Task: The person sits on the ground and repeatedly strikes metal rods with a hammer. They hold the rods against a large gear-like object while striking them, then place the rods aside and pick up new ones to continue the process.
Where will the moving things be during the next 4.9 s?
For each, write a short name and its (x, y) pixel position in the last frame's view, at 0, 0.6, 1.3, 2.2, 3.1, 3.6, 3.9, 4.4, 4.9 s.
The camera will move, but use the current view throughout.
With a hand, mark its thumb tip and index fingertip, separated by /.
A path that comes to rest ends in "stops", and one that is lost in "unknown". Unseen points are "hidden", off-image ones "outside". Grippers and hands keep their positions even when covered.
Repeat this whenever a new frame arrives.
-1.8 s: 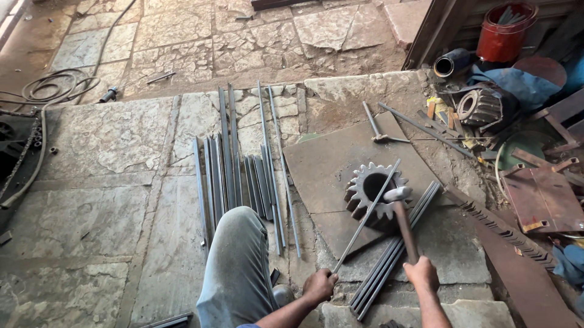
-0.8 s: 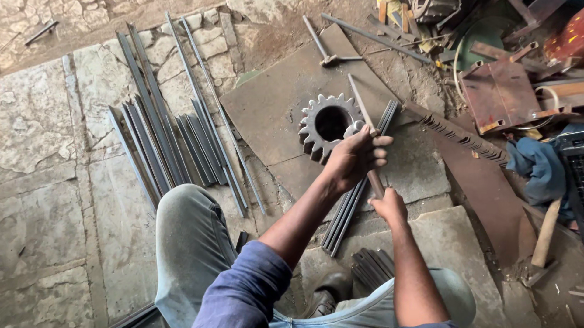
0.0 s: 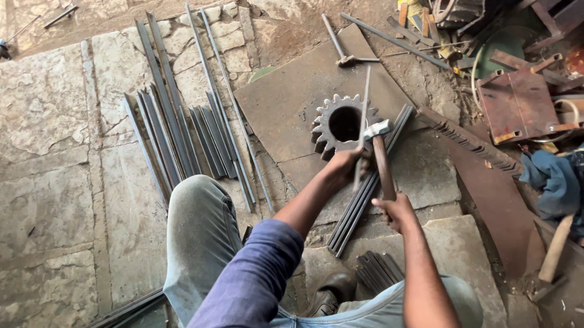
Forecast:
wooden-handled hammer with blue-marked steel head: (381, 159) (405, 133) (385, 155) (389, 152) (373, 155) (380, 153) (377, 156) (383, 160) (383, 165)
thin steel rod: (363, 126) (350, 165) (373, 127) (370, 131) (361, 110) (343, 139) (342, 138) (368, 124) (374, 112)
left hand: (361, 145)/(370, 156) (333, 215)/(331, 218) (372, 153)/(381, 157) (371, 139)/(374, 155) (334, 160)/(332, 171) (319, 192)/(320, 206) (323, 188)/(325, 201) (370, 137)/(383, 143) (374, 138)/(392, 138)
right hand: (374, 202)/(383, 204) (393, 169)/(386, 177) (377, 189)/(389, 198) (379, 184)/(383, 196) (369, 184)/(383, 198) (367, 186)/(388, 191) (366, 189)/(386, 190) (370, 191)/(385, 198) (372, 193)/(383, 203)

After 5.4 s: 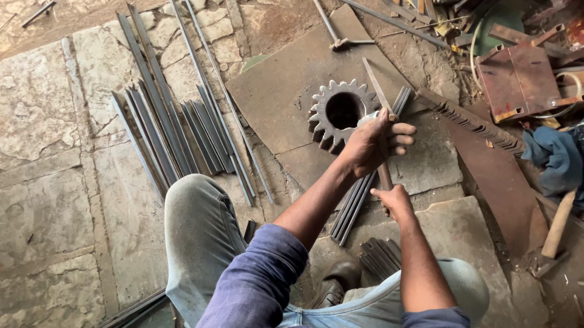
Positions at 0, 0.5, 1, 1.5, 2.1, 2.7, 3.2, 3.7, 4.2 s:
wooden-handled hammer with blue-marked steel head: (380, 157) (377, 155) (377, 149) (387, 149) (512, 106) (412, 132) (400, 214) (411, 210) (420, 205)
thin steel rod: (380, 93) (352, 118) (352, 113) (381, 98) (347, 160) (328, 174) (170, 241) outside hidden
left hand: (382, 111)/(398, 119) (351, 148)/(354, 156) (333, 168)/(333, 172) (350, 153)/(349, 161) (320, 210)/(317, 229) (308, 221)/(306, 240) (139, 222)/(164, 231) outside/(144, 320) (130, 234)/(133, 241)
right hand: (372, 191)/(382, 198) (366, 190)/(376, 195) (370, 185)/(381, 189) (380, 180)/(390, 184) (458, 154)/(445, 140) (385, 156)/(389, 163) (394, 194)/(397, 200) unknown

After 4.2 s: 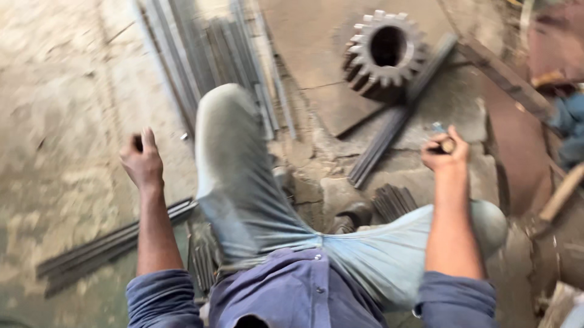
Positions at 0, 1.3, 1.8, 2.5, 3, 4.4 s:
wooden-handled hammer with blue-marked steel head: (443, 140) (447, 129) (446, 129) (445, 129) (445, 130) (445, 54)
thin steel rod: hidden (419, 102) (451, 74) (502, 19) (493, 17) (396, 71)
left hand: (152, 132)/(153, 142) (386, 171)/(378, 164) (429, 121)/(425, 128) (492, 43)/(505, 55) (485, 34)/(495, 54) (375, 104)/(373, 111)
right hand: (452, 124)/(447, 133) (449, 117)/(439, 124) (448, 117)/(439, 123) (446, 117)/(441, 121) (442, 120)/(439, 125) (442, 89)/(436, 98)

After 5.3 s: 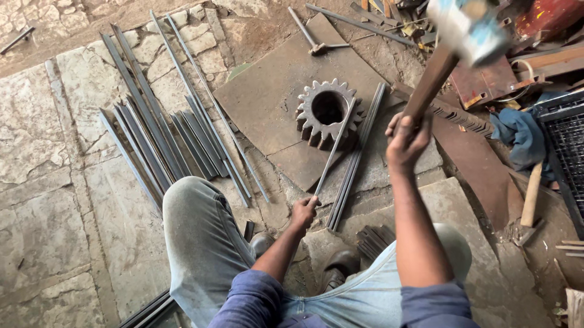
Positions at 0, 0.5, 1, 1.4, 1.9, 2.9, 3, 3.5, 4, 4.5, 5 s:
wooden-handled hammer with blue-marked steel head: (438, 71) (455, 46) (385, 98) (441, 81) (405, 138) (396, 155) (396, 153) (393, 157) (393, 152) (412, 101) (399, 98)
thin steel rod: (326, 171) (325, 175) (326, 174) (325, 177) (349, 130) (369, 111) (373, 98) (384, 86) (375, 90) (350, 102) (346, 113)
left hand: (316, 197)/(320, 205) (315, 200)/(319, 209) (315, 200)/(319, 209) (316, 199)/(320, 208) (334, 161)/(340, 170) (364, 128)/(378, 128) (368, 119)/(386, 120) (384, 101)/(396, 116) (371, 99)/(382, 113) (332, 153)/(330, 160) (330, 157)/(332, 164)
right hand: (402, 120)/(401, 119) (426, 106)/(425, 104) (381, 130)/(377, 138) (409, 118)/(405, 118) (391, 150)/(391, 156) (380, 170)/(381, 174) (380, 171)/(382, 174) (379, 173)/(382, 178) (379, 174)/(383, 179) (398, 139)/(396, 142) (386, 130)/(387, 127)

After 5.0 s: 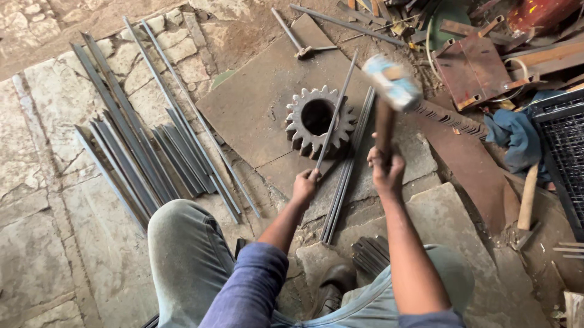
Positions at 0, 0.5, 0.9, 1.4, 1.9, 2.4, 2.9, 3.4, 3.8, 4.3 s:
wooden-handled hammer with blue-marked steel head: (386, 117) (384, 105) (397, 81) (383, 70) (368, 106) (408, 47) (379, 149) (444, 75) (363, 112) (487, 78)
thin steel rod: (332, 123) (322, 160) (320, 171) (320, 170) (317, 175) (315, 179) (318, 171) (317, 178) stops
left hand: (317, 170)/(320, 176) (309, 202)/(313, 208) (307, 211)/(310, 218) (306, 216)/(309, 224) (306, 212)/(306, 227) (302, 212)/(307, 229) (305, 199)/(309, 212) (309, 213)/(310, 227) (307, 217)/(309, 231) (309, 210)/(309, 227)
right hand: (373, 152)/(374, 145) (381, 144)/(378, 148) (391, 127)/(386, 138) (388, 115)/(383, 119) (371, 127)/(375, 134) (389, 104)/(390, 107) (383, 162)/(381, 168) (413, 138)/(414, 125) (363, 148)/(368, 149) (437, 143)/(436, 120)

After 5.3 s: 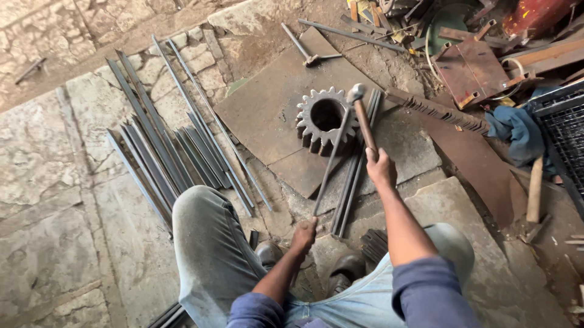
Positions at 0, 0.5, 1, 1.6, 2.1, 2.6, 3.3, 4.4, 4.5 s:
wooden-handled hammer with blue-marked steel head: (363, 121) (409, 88) (413, 74) (378, 111) (448, 84) (376, 109) (372, 112) (406, 97) (420, 86)
left hand: (316, 216)/(314, 237) (315, 212)/(314, 232) (314, 213)/(318, 227) (317, 216)/(321, 227) (314, 208)/(320, 216) stops
right hand: (368, 147)/(373, 155) (390, 136)/(386, 136) (397, 127)/(394, 129) (377, 145)/(376, 153) (414, 139)/(409, 122) (376, 150)/(374, 162) (372, 153)/(370, 162) (392, 144)/(390, 141) (401, 138)/(400, 137)

